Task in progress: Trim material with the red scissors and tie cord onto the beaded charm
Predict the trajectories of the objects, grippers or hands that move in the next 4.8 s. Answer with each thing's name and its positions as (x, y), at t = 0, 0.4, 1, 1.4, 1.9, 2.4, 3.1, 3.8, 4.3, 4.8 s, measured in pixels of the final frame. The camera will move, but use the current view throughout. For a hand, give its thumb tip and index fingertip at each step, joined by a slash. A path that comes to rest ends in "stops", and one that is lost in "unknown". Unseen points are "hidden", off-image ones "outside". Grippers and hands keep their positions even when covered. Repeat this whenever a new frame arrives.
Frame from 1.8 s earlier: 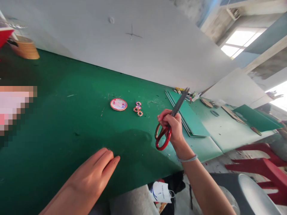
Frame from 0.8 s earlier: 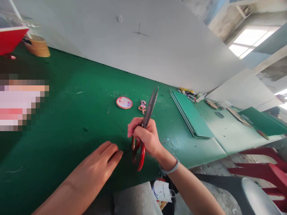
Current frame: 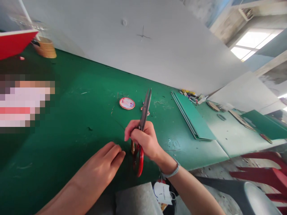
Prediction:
red-handled scissors: (141, 129) (144, 128) (145, 132) (150, 132) (155, 127) (146, 131) (149, 130) (144, 131) (132, 131) (131, 127)
left hand: (106, 160)/(121, 157) (103, 163)/(119, 159) (101, 159)/(117, 157) (116, 157)/(127, 156) (116, 159)/(127, 157) (114, 160)/(123, 156) (113, 162)/(126, 161) (107, 165)/(124, 160) (114, 166)/(127, 160) (110, 168)/(127, 161)
right hand: (131, 135)/(127, 143) (133, 132)/(130, 137) (132, 137)/(129, 142) (139, 137)/(136, 142) (141, 133)/(139, 137) (136, 138)/(133, 143) (136, 135)/(134, 140) (132, 136)/(130, 142) (121, 139)/(117, 148) (123, 131)/(120, 137)

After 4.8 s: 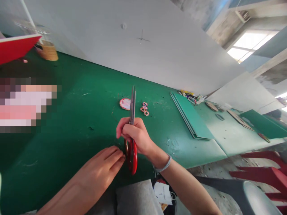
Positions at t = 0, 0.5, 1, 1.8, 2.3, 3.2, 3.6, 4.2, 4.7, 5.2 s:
red-handled scissors: (132, 127) (142, 124) (141, 134) (155, 139) (152, 140) (147, 136) (166, 121) (146, 108) (133, 115) (154, 107)
left hand: (112, 165)/(128, 160) (109, 163)/(127, 159) (112, 161)/(127, 157) (111, 164)/(130, 160) (111, 165)/(131, 160) (124, 158)/(126, 162) (125, 148)/(122, 153) (114, 144)/(122, 145) (112, 143)/(121, 141) (110, 143)/(118, 142)
right hand: (124, 130)/(121, 136) (131, 129)/(129, 137) (130, 140)/(127, 147) (142, 143)/(141, 149) (140, 144)/(139, 151) (136, 141)/(135, 148) (153, 125)/(154, 131) (134, 113)/(134, 121) (124, 121)/(124, 126) (141, 113)/(141, 116)

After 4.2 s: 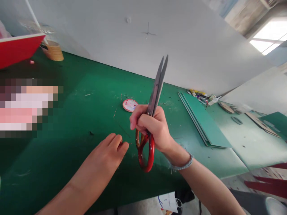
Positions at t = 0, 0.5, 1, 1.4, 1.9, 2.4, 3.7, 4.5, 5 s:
red-handled scissors: (151, 115) (136, 121) (161, 113) (155, 118) (158, 116) (150, 125) (132, 125) (142, 123) (147, 126)
left hand: (115, 151)/(124, 152) (112, 151)/(123, 146) (110, 150)/(119, 148) (117, 149)/(120, 154) (120, 146)/(122, 148) (112, 152)/(121, 153) (113, 154)/(124, 150) (111, 158)/(122, 151) (110, 159)/(121, 151)
right hand: (136, 120)/(135, 131) (125, 127)/(124, 135) (145, 119)/(145, 124) (140, 124)/(138, 132) (143, 124)/(142, 132) (137, 131)/(134, 139) (125, 130)/(123, 139) (137, 125)/(136, 131) (139, 128)/(137, 134)

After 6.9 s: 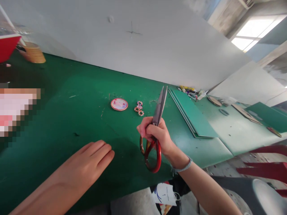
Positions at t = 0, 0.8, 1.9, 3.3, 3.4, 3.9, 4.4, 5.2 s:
red-handled scissors: (155, 127) (168, 135) (157, 127) (154, 128) (154, 128) (154, 128) (141, 124) (125, 127)
left hand: (96, 156)/(113, 155) (126, 158)/(132, 159) (115, 154)/(128, 150) (97, 154)/(116, 148) (96, 154)/(115, 147) (94, 152)/(114, 146) (98, 155)/(110, 155) (98, 155)/(111, 152)
right hand: (144, 132)/(144, 137) (157, 138)/(157, 142) (146, 131)/(144, 135) (142, 132)/(141, 136) (143, 132)/(142, 135) (143, 132)/(142, 135) (129, 129)/(126, 136) (115, 132)/(112, 140)

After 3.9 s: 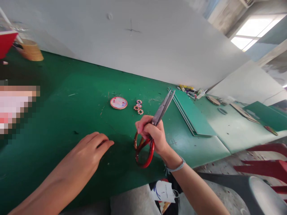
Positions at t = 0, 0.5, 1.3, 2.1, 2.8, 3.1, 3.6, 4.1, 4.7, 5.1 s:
red-handled scissors: (153, 126) (140, 122) (125, 125) (144, 116) (141, 128) (133, 127) (123, 128) (126, 122) (132, 114) (130, 123)
left hand: (94, 150)/(113, 143) (98, 153)/(109, 153) (97, 153)/(110, 150) (101, 156)/(111, 155) (104, 152)/(118, 145) (103, 153)/(118, 146) (106, 154)/(120, 149) (106, 152)/(120, 147) (106, 153)/(119, 148) (106, 151)/(118, 149)
right hand: (142, 130)/(141, 133) (129, 126)/(125, 133) (114, 130)/(111, 138) (133, 119)/(126, 120) (128, 133)/(123, 139) (122, 134)/(117, 141) (115, 133)/(110, 139) (116, 129)/(112, 133) (120, 118)/(118, 120) (119, 128)/(115, 130)

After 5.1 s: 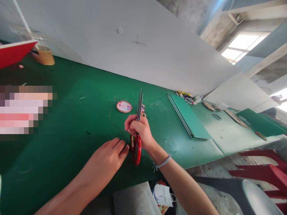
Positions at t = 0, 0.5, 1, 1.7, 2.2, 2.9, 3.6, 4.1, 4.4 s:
red-handled scissors: (139, 124) (141, 124) (139, 128) (161, 129) (172, 130) (171, 129) (185, 120) (147, 124) (139, 128)
left hand: (115, 149)/(125, 148) (114, 150)/(126, 146) (119, 150)/(129, 146) (115, 152)/(132, 146) (109, 150)/(125, 148) (104, 150)/(120, 155) (119, 152)/(126, 155) (123, 153)/(128, 153) (116, 154)/(128, 151)
right hand: (129, 128)/(127, 130) (133, 126)/(131, 129) (130, 132)/(128, 136) (154, 132)/(152, 135) (165, 131)/(163, 134) (164, 132)/(162, 134) (173, 123)/(173, 127) (137, 129)/(136, 135) (131, 133)/(131, 139)

